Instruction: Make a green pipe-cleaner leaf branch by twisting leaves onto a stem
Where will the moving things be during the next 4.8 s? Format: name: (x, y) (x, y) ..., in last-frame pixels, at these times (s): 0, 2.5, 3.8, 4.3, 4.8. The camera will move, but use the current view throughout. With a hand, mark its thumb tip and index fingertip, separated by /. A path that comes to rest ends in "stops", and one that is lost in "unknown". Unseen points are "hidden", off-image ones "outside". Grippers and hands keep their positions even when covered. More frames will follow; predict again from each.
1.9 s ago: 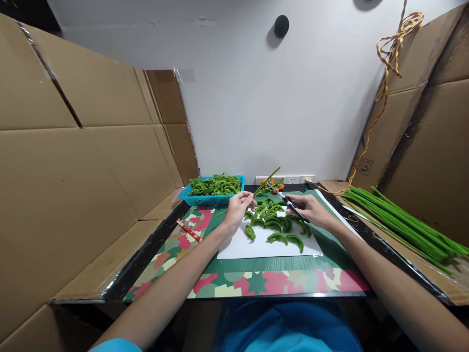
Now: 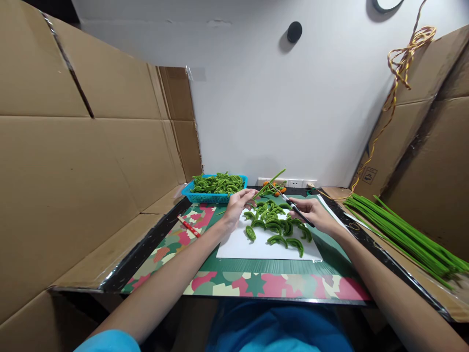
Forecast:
black-handled scissors: (295, 208) (313, 209) (318, 211) stops
green pipe cleaner: (269, 183) hidden (267, 215) (269, 212) (272, 212)
right hand: (288, 213)/(281, 201) (311, 215)/(312, 207) (273, 225)/(263, 222) (271, 227)/(268, 225) (277, 221)/(285, 229)

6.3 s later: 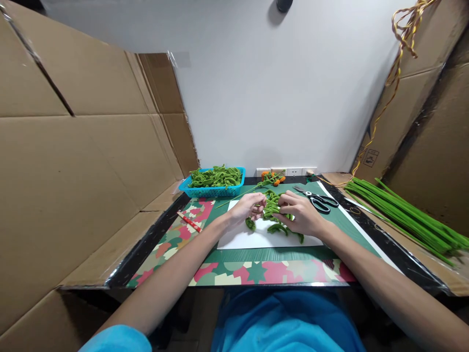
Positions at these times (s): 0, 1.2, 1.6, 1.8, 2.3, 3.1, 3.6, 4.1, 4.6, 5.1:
left hand: (271, 195)/(265, 205) (275, 203)/(265, 206) (273, 199)/(269, 202) (276, 206)/(273, 196) (273, 201)/(269, 201) (269, 195)/(263, 200) (271, 196)/(264, 200) (271, 196)/(266, 197) (270, 195)/(265, 200) (270, 196)/(265, 201)
right hand: (273, 214)/(282, 221) (273, 213)/(285, 223) (273, 214)/(285, 220) (273, 213)/(285, 218) (274, 212)/(279, 215) (278, 206)/(275, 209) (280, 204)/(276, 208) (277, 205)/(274, 202) stops

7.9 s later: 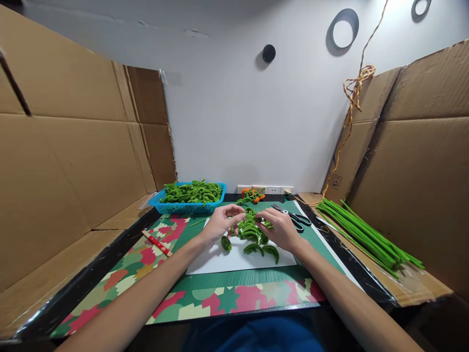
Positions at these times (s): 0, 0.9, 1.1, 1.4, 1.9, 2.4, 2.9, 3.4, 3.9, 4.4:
black-handled scissors: (293, 216) (293, 216) (293, 216) (293, 216) (293, 216) (293, 216) (289, 217) (280, 201) (261, 213) (256, 215)
green pipe cleaner: (251, 217) (249, 217) (252, 217) (252, 216) (250, 214) (239, 215) (236, 212) (232, 213) (232, 210) (239, 214)
left hand: (249, 214)/(245, 213) (254, 220)/(251, 223) (252, 216)/(249, 220) (249, 212)/(247, 214) (248, 211)/(245, 213) (243, 205)/(238, 210) (242, 209)/(241, 212) (239, 206)/(238, 212) (238, 207)/(235, 212) (246, 212)/(240, 217)
right hand: (257, 221)/(253, 220) (257, 219)/(245, 214) (256, 220)/(249, 219) (257, 219)/(250, 218) (257, 221)/(252, 219) (276, 212)/(278, 206) (290, 219)/(292, 213) (288, 209)/(287, 195) (272, 218)/(265, 201) (270, 220)/(261, 204)

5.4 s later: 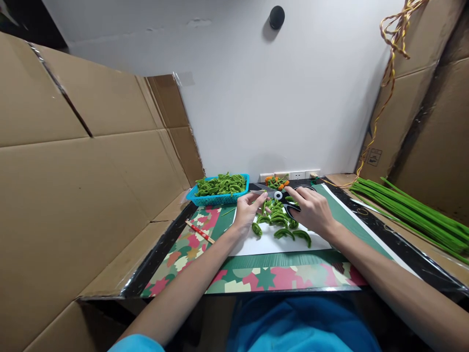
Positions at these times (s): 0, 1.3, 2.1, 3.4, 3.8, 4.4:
black-handled scissors: (281, 197) (281, 199) (280, 201) (282, 202) (289, 196) (301, 186)
left hand: (270, 192)/(267, 195) (272, 195)/(270, 199) (273, 196)/(271, 203) (277, 199)/(273, 206) (274, 195)/(270, 198) (262, 192)/(260, 189)
right hand: (294, 203)/(284, 189) (294, 206)/(284, 193) (291, 209)/(282, 191) (294, 213)/(288, 199) (300, 201)/(293, 190) (315, 195)/(302, 179)

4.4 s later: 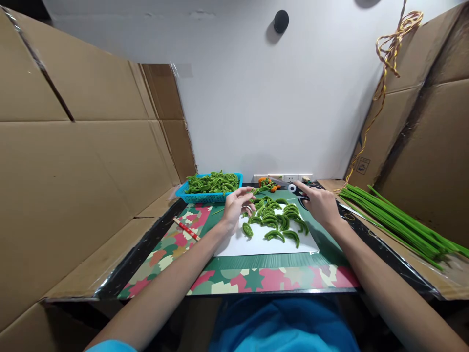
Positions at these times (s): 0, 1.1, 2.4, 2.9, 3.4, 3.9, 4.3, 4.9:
black-handled scissors: (294, 190) (311, 202) (317, 209) stops
green pipe cleaner: (251, 194) (231, 201) (267, 209) (268, 211) (270, 212) stops
left hand: (255, 193)/(254, 190) (237, 198)/(235, 192) (273, 219)/(268, 208) (272, 221)/(269, 211) (274, 219)/(269, 217) stops
right hand: (306, 199)/(295, 182) (312, 207)/(313, 200) (271, 217)/(268, 220) (273, 217)/(270, 221) (274, 215)/(271, 219) (276, 212)/(273, 217) (276, 213)/(272, 217) (275, 214)/(279, 227)

